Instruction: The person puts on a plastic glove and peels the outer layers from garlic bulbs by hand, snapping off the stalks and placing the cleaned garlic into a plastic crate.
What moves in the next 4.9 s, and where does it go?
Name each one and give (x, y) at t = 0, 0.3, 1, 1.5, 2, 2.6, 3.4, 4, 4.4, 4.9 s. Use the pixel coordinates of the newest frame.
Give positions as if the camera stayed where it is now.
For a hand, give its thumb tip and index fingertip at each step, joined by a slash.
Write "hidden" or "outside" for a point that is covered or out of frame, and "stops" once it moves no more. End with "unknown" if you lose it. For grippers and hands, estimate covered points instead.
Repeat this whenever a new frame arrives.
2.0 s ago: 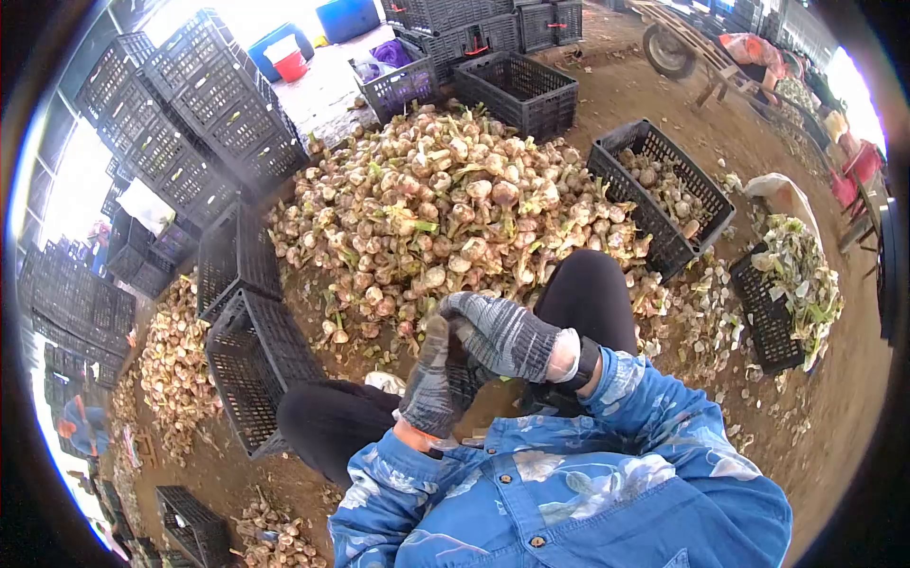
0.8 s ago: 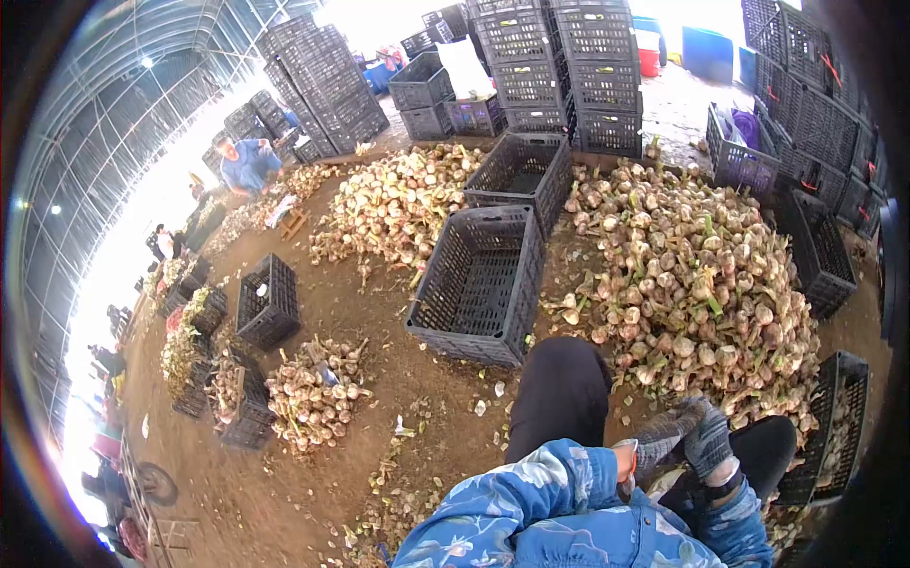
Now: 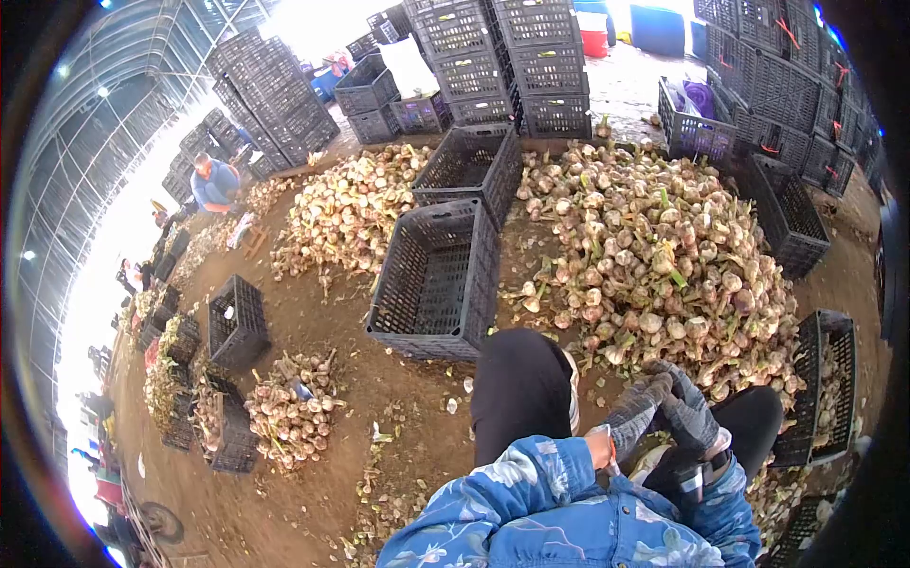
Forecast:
garlic bulb with dry-sheathed stalk: (695, 325) (695, 325) (695, 325) (695, 325) (695, 325) (695, 325) (695, 325) (691, 324) (652, 333) (643, 328)
left hand: (663, 379)/(674, 384) (658, 373)/(670, 376) (672, 394)/(672, 392) (668, 399)/(669, 391) (665, 411)/(662, 400) (664, 397)/(673, 410) (655, 361)/(662, 377) (648, 341)/(652, 350) (641, 315)/(653, 331) (636, 300)/(653, 316)
right hand: (661, 394)/(653, 372) (661, 395)/(661, 368) (665, 402)/(666, 379) (654, 399)/(653, 386) (648, 407)/(650, 399) (652, 403)/(649, 395) (670, 354)/(674, 345) (692, 318)/(693, 316) (659, 339)/(669, 319) (686, 329)/(667, 331)

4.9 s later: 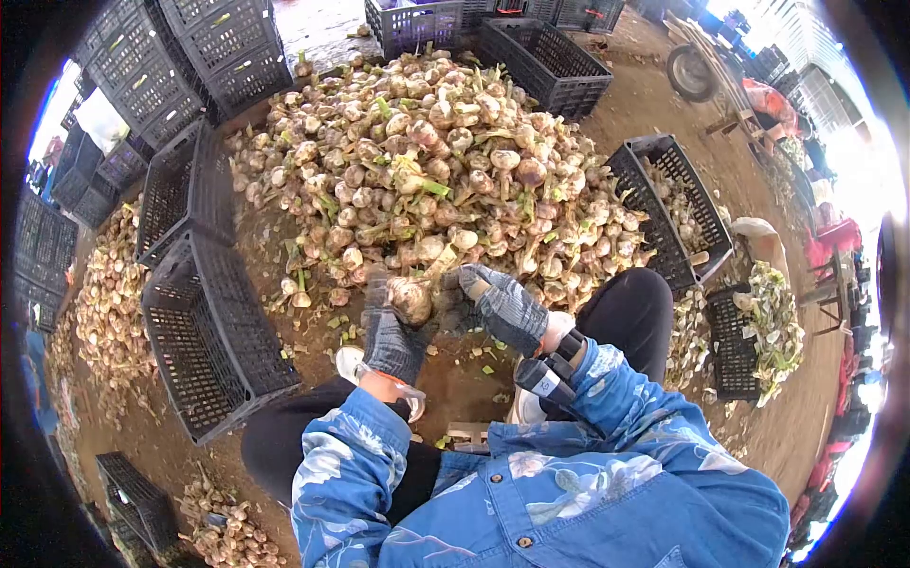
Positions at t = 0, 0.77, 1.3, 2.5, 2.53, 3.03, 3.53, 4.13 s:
garlic bulb with dry-sheathed stalk: (411, 298) (419, 305) (416, 310) (422, 304) (429, 308) (426, 302) (371, 314) (410, 329)
left hand: (382, 271)/(416, 273) (387, 289)/(403, 275) (377, 288)/(396, 280) (403, 292)/(415, 286) (400, 292)/(412, 285) (402, 290)/(418, 282) (339, 285)/(358, 286) (387, 299)/(406, 304)
right hand: (467, 277)/(444, 286) (437, 282)/(442, 303) (435, 287)/(441, 304) (448, 282)/(440, 277) (448, 280)/(437, 275) (459, 271)/(443, 269) (466, 333)/(455, 310) (426, 326)/(423, 326)

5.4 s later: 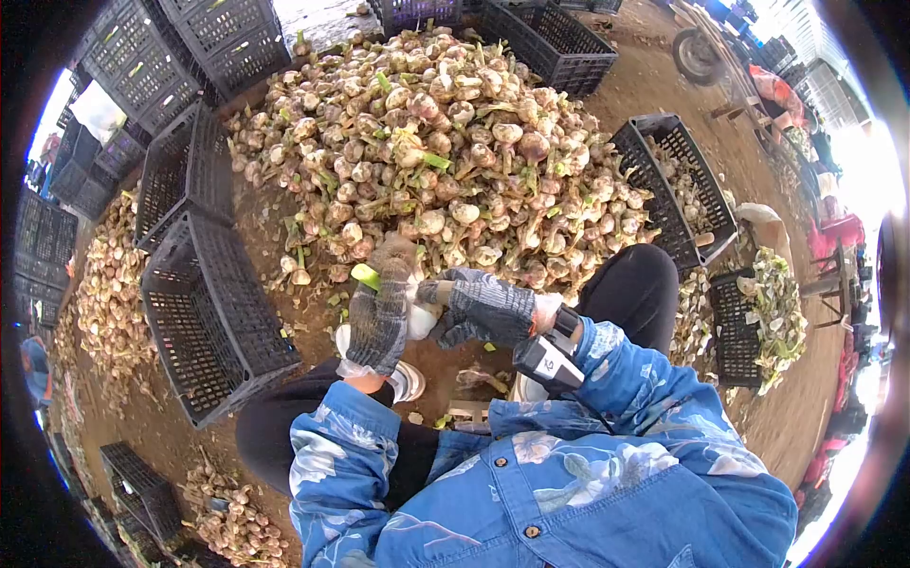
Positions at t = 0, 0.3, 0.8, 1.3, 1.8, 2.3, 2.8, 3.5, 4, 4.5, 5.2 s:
garlic bulb with dry-sheathed stalk: (417, 312) (413, 299) (406, 287) (405, 301) (391, 289) (194, 300) (189, 249) hidden hidden hidden hidden
large garlic bulb with thick green stalk: (409, 155) (409, 155) (409, 155) (409, 155) (409, 155) (409, 155) (409, 155) (399, 266) (404, 273) (402, 275) (400, 267)
left hand: (392, 263)/(401, 252) (384, 259)/(401, 269) (389, 262)/(389, 259) (373, 268)/(392, 261) (356, 258)/(377, 256) (208, 278)/(203, 278) (340, 242)/(361, 229) (370, 246)/(385, 234) (378, 253)/(379, 236) (381, 260)/(382, 249) (422, 260)/(380, 233)
right hand: (429, 289)/(416, 309) (443, 299)/(430, 306) (456, 275)/(458, 283) (442, 295)/(426, 276) (466, 288)/(462, 255) (462, 272)/(462, 278) (426, 166)/(437, 159) (456, 213)/(438, 213) (427, 252)/(417, 262) (424, 254)/(417, 262) (442, 253)/(435, 252)

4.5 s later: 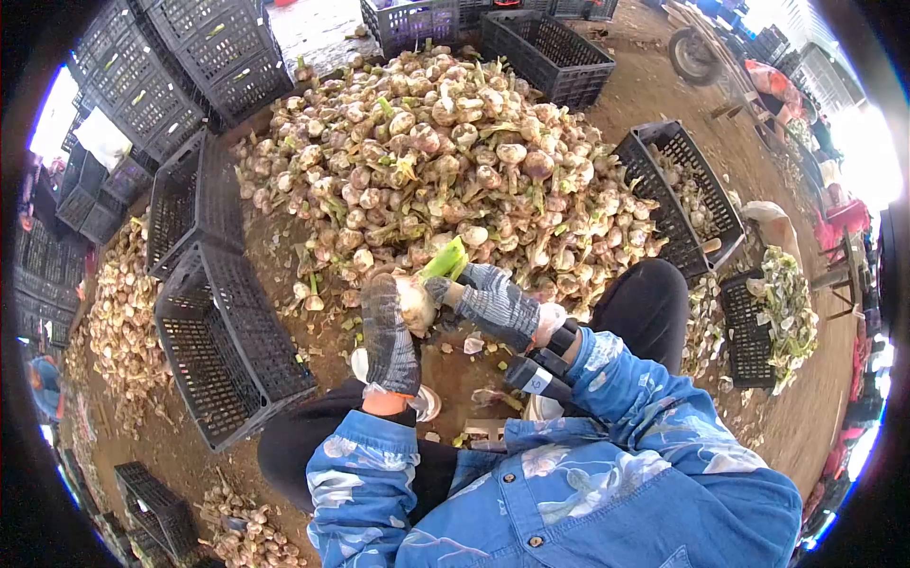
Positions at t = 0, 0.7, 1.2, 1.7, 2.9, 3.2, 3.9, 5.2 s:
large garlic bulb with thick green stalk: (414, 302) (411, 295) (430, 300) (422, 303) (409, 325) (415, 323) stops
left hand: (393, 290)/(393, 278) (432, 291)/(390, 265) (420, 292)/(414, 276) (389, 296)/(425, 281) (383, 293)/(410, 297) (392, 291)/(407, 287) (387, 293)/(407, 293) (389, 298)/(404, 296)
right hand: (434, 286)/(428, 292) (451, 283)/(445, 281) (457, 279)/(440, 270) (463, 274)/(447, 274) (427, 327)/(425, 308) (445, 329)/(438, 309) (443, 326)/(444, 285) (457, 319)/(455, 314)

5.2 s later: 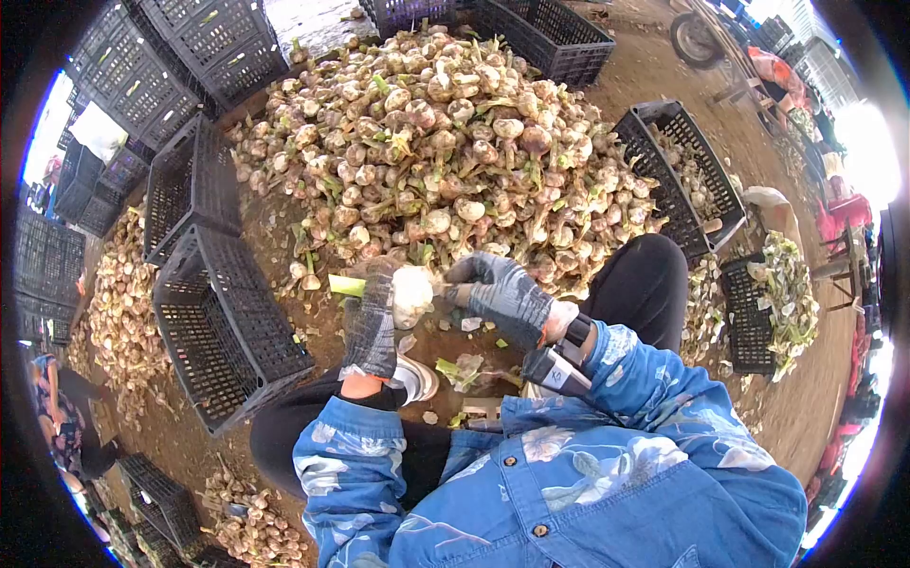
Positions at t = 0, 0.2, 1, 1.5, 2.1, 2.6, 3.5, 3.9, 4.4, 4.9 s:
large garlic bulb with thick green stalk: (411, 293) (400, 292) (413, 292) (378, 290) (392, 294) (199, 310) (200, 315) stops
small garlic bulb with pale stalk: hidden hidden hidden hidden hidden hidden (431, 217) (406, 275) (398, 281) (408, 286)
left hand: (381, 269)/(397, 269) (366, 269)/(385, 265) (385, 266)/(389, 260) (345, 265)/(369, 257) (355, 269)/(395, 273) (221, 311)/(230, 294) (382, 259)/(385, 249) (374, 257)/(393, 259) (364, 268)/(384, 258) (378, 269)/(384, 251)
right hand: (450, 290)/(449, 286) (468, 288)/(468, 280) (454, 301)/(450, 295) (459, 308)/(452, 288) (414, 305)/(415, 293) (468, 290)/(468, 287) (429, 231)/(432, 202) (447, 277)/(441, 260) (445, 275)/(434, 281) (432, 275)/(429, 277)

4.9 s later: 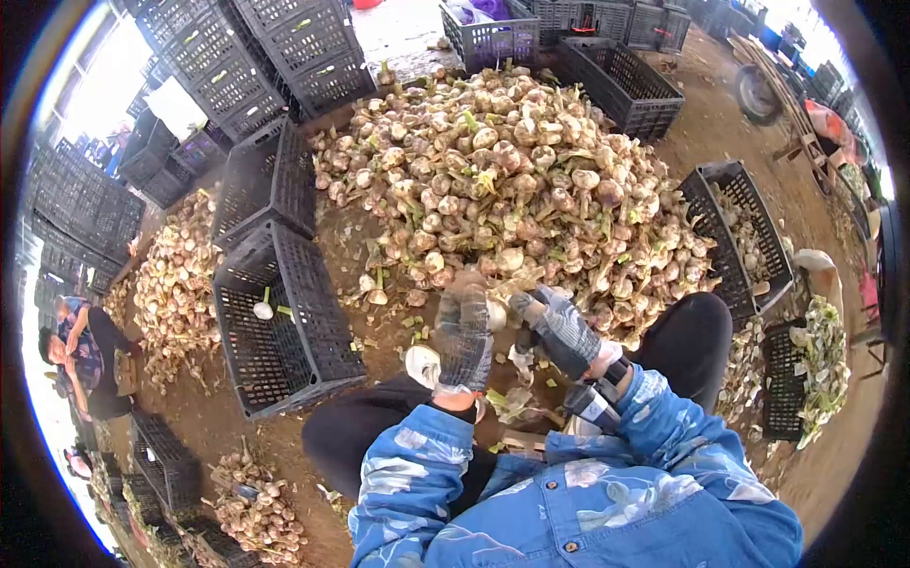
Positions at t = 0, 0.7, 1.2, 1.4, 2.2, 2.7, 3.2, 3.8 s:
small garlic bulb with pale stalk: (492, 314) (490, 312) (494, 316) (495, 317) (505, 305) (513, 309) (498, 319) (473, 330)
left hand: (469, 295)/(473, 279) (464, 295)/(475, 283) (471, 298)/(481, 289) (471, 297)/(483, 288) (493, 301)/(486, 291) (493, 300)/(501, 295) (472, 295)/(487, 297) (465, 302)/(465, 294)
right hand: (517, 307)/(510, 309) (505, 301)/(495, 307) (510, 307)/(507, 311) (516, 317)/(505, 306) (526, 302)/(526, 297) (527, 300)/(519, 303) (525, 309)/(513, 296) (518, 326)/(513, 324)

